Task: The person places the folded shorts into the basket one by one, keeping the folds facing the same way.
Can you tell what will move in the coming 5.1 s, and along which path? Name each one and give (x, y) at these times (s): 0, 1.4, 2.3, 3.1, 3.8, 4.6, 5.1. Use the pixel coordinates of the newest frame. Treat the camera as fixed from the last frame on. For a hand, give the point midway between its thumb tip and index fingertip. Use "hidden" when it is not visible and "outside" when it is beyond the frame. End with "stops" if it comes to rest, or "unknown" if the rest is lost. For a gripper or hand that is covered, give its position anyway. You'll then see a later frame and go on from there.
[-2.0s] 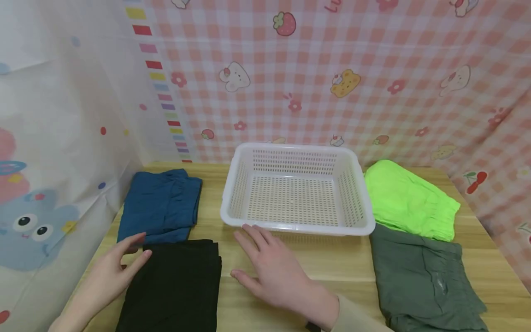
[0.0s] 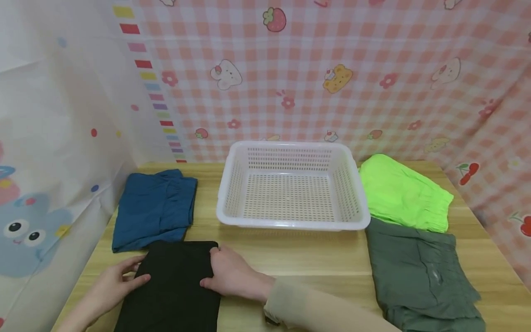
black folded shorts: (172, 289) (189, 283) (190, 282) (188, 282) (193, 274) (210, 252) (236, 233)
left hand: (155, 261) (165, 267) (167, 260) (163, 259) (160, 254) (174, 234) (199, 218)
right hand: (209, 264) (225, 248) (220, 254) (220, 255) (228, 248) (242, 218) (269, 200)

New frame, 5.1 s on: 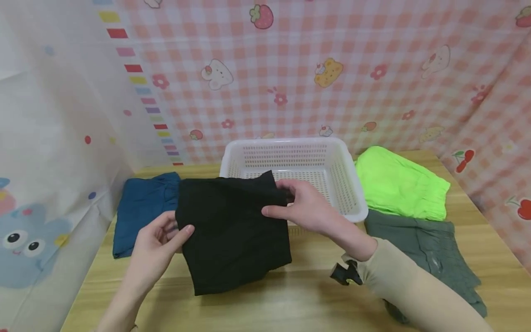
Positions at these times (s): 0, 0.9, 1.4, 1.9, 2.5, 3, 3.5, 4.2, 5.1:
black folded shorts: (235, 231) (269, 190) (275, 179) (274, 175) (278, 166) (279, 176) (283, 187) stops
left hand: (197, 219) (233, 184) (239, 168) (243, 158) (249, 151) (250, 167) (253, 180) (260, 190) (262, 184)
right hand: (267, 198) (298, 169) (301, 156) (297, 148) (297, 138) (297, 156) (299, 168) (307, 181) (299, 172)

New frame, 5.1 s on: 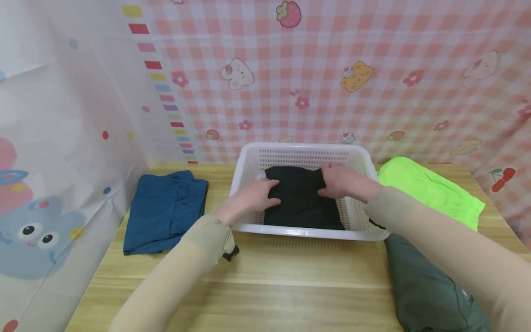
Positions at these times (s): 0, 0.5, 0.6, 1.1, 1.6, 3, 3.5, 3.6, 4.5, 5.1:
teal blue folded shorts: (165, 211) (165, 211) (165, 211) (165, 211) (165, 211) (165, 211) (165, 211) (165, 211) (167, 215) (169, 227)
left hand: (277, 189) (274, 174) (273, 173) (232, 183) (198, 194) (158, 198) (149, 200) (148, 201) (146, 206) (152, 218)
right hand: (317, 178) (307, 171) (305, 173) (279, 190) (243, 207) (188, 232) (191, 222) (192, 220) (196, 218) (201, 233)

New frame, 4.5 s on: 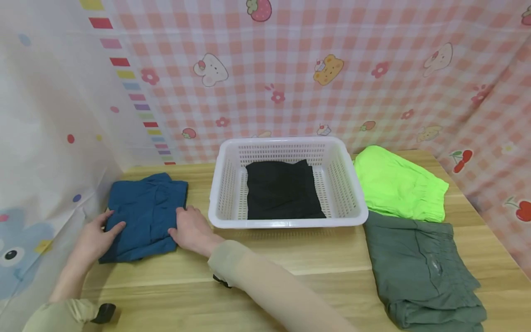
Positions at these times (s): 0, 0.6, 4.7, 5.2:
teal blue folded shorts: (145, 219) (148, 230) (151, 267) (156, 265)
left hand: (122, 212) (129, 224) (139, 238) (135, 242)
right hand: (178, 220) (183, 235) (175, 240) unknown

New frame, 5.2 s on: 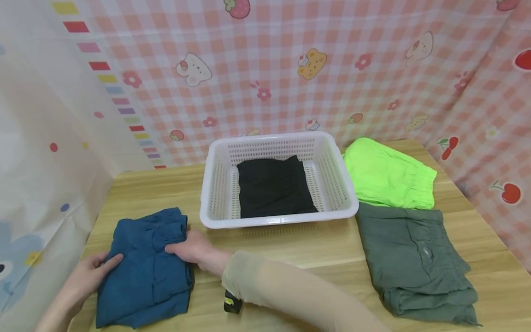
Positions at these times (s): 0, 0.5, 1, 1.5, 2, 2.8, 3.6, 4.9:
teal blue folded shorts: (146, 268) (137, 264) (145, 255) (168, 236) (210, 203) (264, 173) (278, 170) (275, 183)
left hand: (127, 248) (119, 244) (117, 235) (130, 216) (170, 190) (221, 158) (244, 154) (242, 172)

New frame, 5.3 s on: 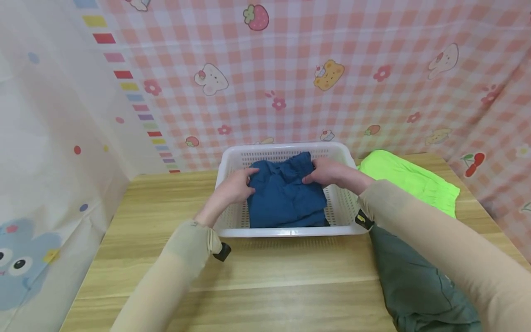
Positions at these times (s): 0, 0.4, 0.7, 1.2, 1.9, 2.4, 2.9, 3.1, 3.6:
left hand: (256, 177) (258, 180) (262, 188) (261, 195) (262, 192) (266, 178) (289, 184) (304, 190) (344, 212)
right hand: (304, 174) (307, 171) (303, 176) (300, 182) (302, 181) (311, 181) (344, 189) (363, 193) (403, 204)

